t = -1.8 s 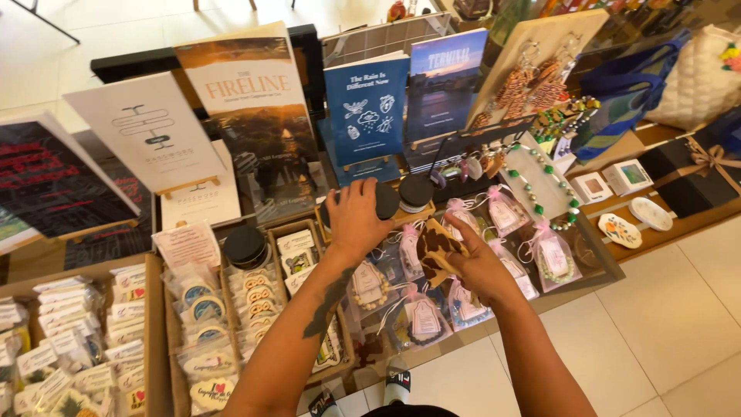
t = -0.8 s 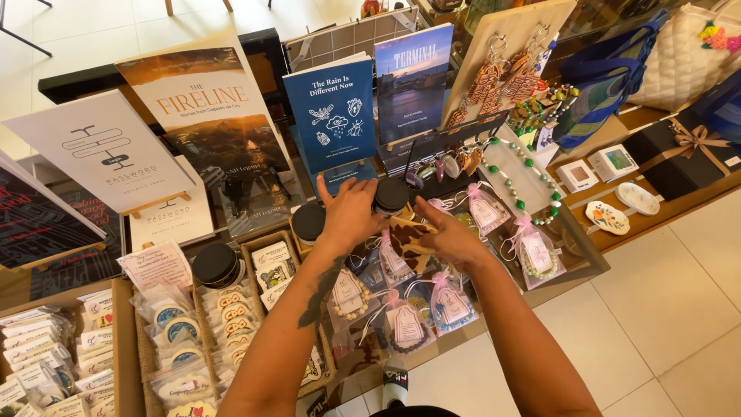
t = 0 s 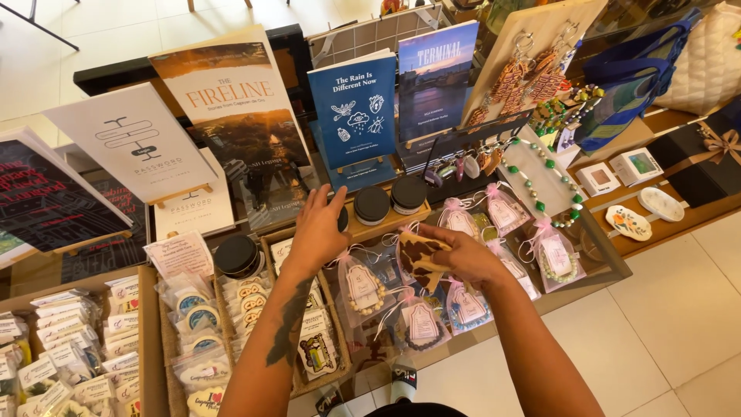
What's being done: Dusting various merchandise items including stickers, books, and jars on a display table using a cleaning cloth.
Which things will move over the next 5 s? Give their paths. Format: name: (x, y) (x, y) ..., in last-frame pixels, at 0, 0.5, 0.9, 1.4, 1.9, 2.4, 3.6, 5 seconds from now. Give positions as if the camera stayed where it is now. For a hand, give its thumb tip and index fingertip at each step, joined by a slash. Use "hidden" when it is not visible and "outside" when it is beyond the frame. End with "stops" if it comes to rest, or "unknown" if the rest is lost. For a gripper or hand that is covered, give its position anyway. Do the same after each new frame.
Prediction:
tan and brown patterned cleaning cloth: (423, 258) (401, 280) (408, 268) (408, 198) (430, 175) (441, 174) (447, 188) (445, 193)
left hand: (346, 235)/(342, 188) (380, 220)/(368, 181) (382, 221)/(365, 183) (347, 236)/(329, 197) (346, 232)/(328, 197) (374, 218)/(374, 195) (362, 232)/(350, 185) (331, 246)/(307, 200)
right hand: (434, 260)/(420, 228) (415, 283)/(392, 257) (415, 275)/(402, 251) (421, 214)/(413, 195) (432, 210)/(413, 180) (405, 198)/(423, 182) (446, 210)/(431, 190) (438, 222)/(428, 199)

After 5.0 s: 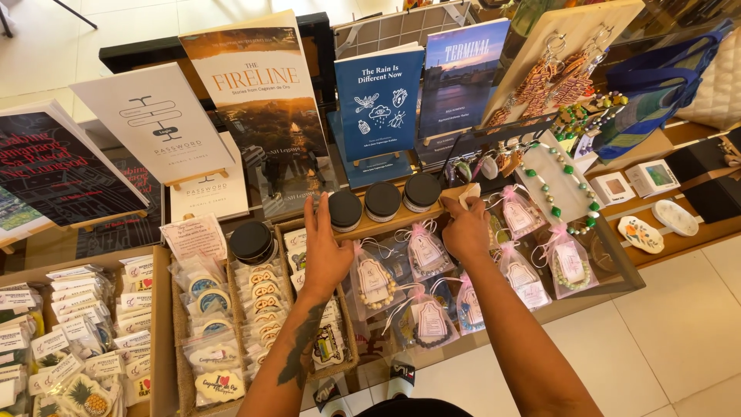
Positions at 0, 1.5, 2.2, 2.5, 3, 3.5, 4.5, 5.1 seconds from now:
tan and brown patterned cleaning cloth: (462, 195) (359, 278) (365, 293) (369, 298) (374, 299) (394, 288) (349, 281) (353, 272)
dark jar with black lid: (252, 243) (255, 248) (383, 184) (402, 178) stops
left hand: (345, 240)/(325, 192) (276, 263)/(195, 234) (398, 201)/(335, 141) (414, 197)/(358, 138) (414, 203)/(365, 148) (371, 217)/(318, 158) (296, 270)/(286, 245) (301, 300)/(302, 285)
right hand: (452, 223)/(444, 200) (356, 295)/(364, 259) (367, 312)/(370, 275) (370, 315)/(370, 277) (372, 315)/(369, 278) (394, 310)/(390, 281) (356, 306)/(346, 293) (367, 284)/(354, 264)

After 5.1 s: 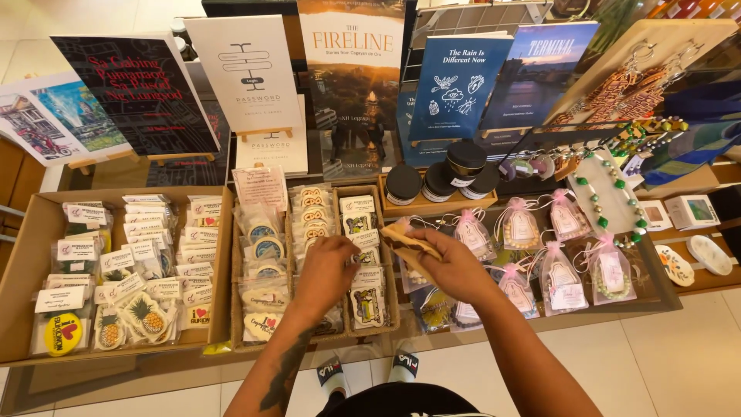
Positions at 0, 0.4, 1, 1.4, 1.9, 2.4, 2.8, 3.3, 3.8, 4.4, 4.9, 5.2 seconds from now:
tan and brown patterned cleaning cloth: (408, 243) (404, 264) (396, 236) (353, 266) (390, 235) (394, 246) (395, 241) (385, 222) (361, 265) (383, 210) (379, 213) (393, 217)
packaged souvenir sticker with white header card: (367, 301) (367, 301) (367, 301) (367, 301) (367, 301) (367, 301) (371, 308) (350, 258) (337, 243) (351, 262) (358, 266) (374, 291)
left hand: (352, 262)/(355, 249) (360, 290)/(360, 273) (353, 285)/(350, 251) (356, 262)/(348, 239) (354, 264)/(345, 238) (352, 292)/(353, 277) (366, 300)/(365, 288) (340, 255)/(339, 244) (333, 255)/(333, 239) (341, 259)/(342, 242) (352, 268)/(352, 251) (369, 288)/(366, 263)
right hand: (420, 256)/(408, 236) (412, 273)/(403, 255) (410, 265)/(398, 249) (367, 299)/(359, 270) (405, 253)/(411, 227) (405, 267)/(405, 243) (407, 261)/(410, 240) (404, 245)/(402, 223) (386, 288)/(367, 262) (402, 235)/(391, 209) (393, 237)/(386, 214) (401, 240)/(398, 218)

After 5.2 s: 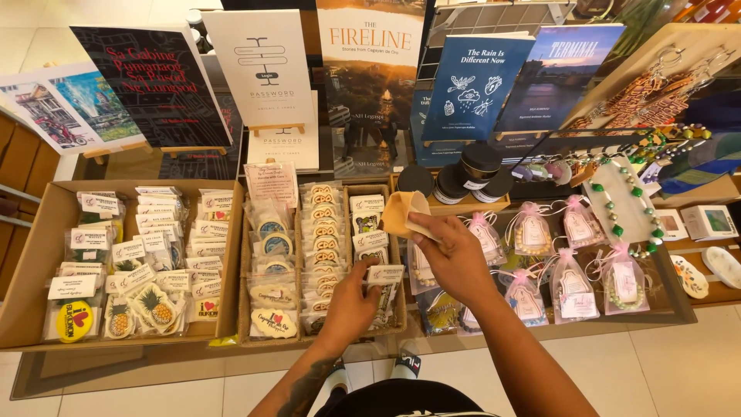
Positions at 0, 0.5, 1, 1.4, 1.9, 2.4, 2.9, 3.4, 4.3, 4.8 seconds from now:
tan and brown patterned cleaning cloth: (406, 214) (410, 217) (389, 261) (381, 220) (336, 267) (331, 219) (317, 206) (293, 239) (259, 188) (296, 305)
packaged souvenir sticker with white header card: (383, 288) (381, 294) (374, 302) stops
left hand: (378, 285)/(377, 260) (369, 289)/(370, 262) (363, 290)/(366, 271) (341, 272)/(338, 245) (307, 275)/(302, 244) (292, 288)/(290, 251) (293, 287)/(292, 257) (280, 278)/(250, 251) (274, 294)/(254, 263) (247, 301)/(242, 271)
right hand: (414, 238)/(411, 216) (419, 243)/(416, 221) (407, 276)/(399, 259) (393, 249)/(386, 232) (364, 267)/(353, 250) (354, 234)/(346, 222) (349, 212)/(343, 196) (319, 247)/(307, 240) (295, 191)/(293, 175) (324, 309)/(313, 296)

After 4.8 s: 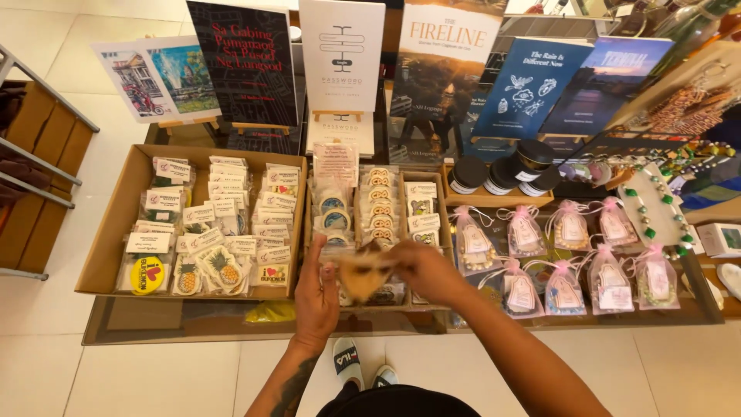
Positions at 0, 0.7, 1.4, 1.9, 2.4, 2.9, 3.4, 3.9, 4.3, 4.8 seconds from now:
tan and brown patterned cleaning cloth: (362, 272) (458, 246) (450, 258) (454, 255) (408, 259) (347, 246) (345, 197) (363, 149) (393, 163) (421, 225)
left hand: (324, 263)/(316, 236) (369, 295)/(357, 279) (354, 313)/(354, 301) (352, 314)/(354, 303) (361, 313)/(354, 295) (358, 292)/(353, 275) stops
right hand: (389, 278)/(378, 265) (475, 265)/(474, 251) (464, 281)/(467, 269) (470, 282)/(474, 268) (431, 276)/(422, 260) (377, 245)/(370, 234) (373, 199)/(370, 193) (370, 169)/(368, 160) (415, 177)/(423, 163) (445, 237)/(442, 228)

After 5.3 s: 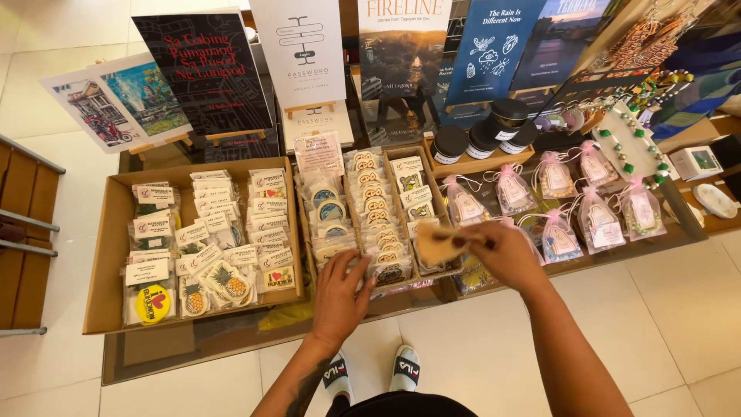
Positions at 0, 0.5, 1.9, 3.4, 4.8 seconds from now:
tan and brown patterned cleaning cloth: (439, 243) (416, 206) (386, 174) (433, 202) (403, 203)
left hand: (372, 280)/(367, 260) (390, 267)/(379, 241) (386, 261)/(370, 239) (377, 299)/(369, 265) (368, 234)/(349, 208)
right hand: (462, 258)/(454, 241) (440, 206)/(439, 190) (410, 173)/(406, 168) (444, 205)/(442, 196) (429, 220)/(430, 204)

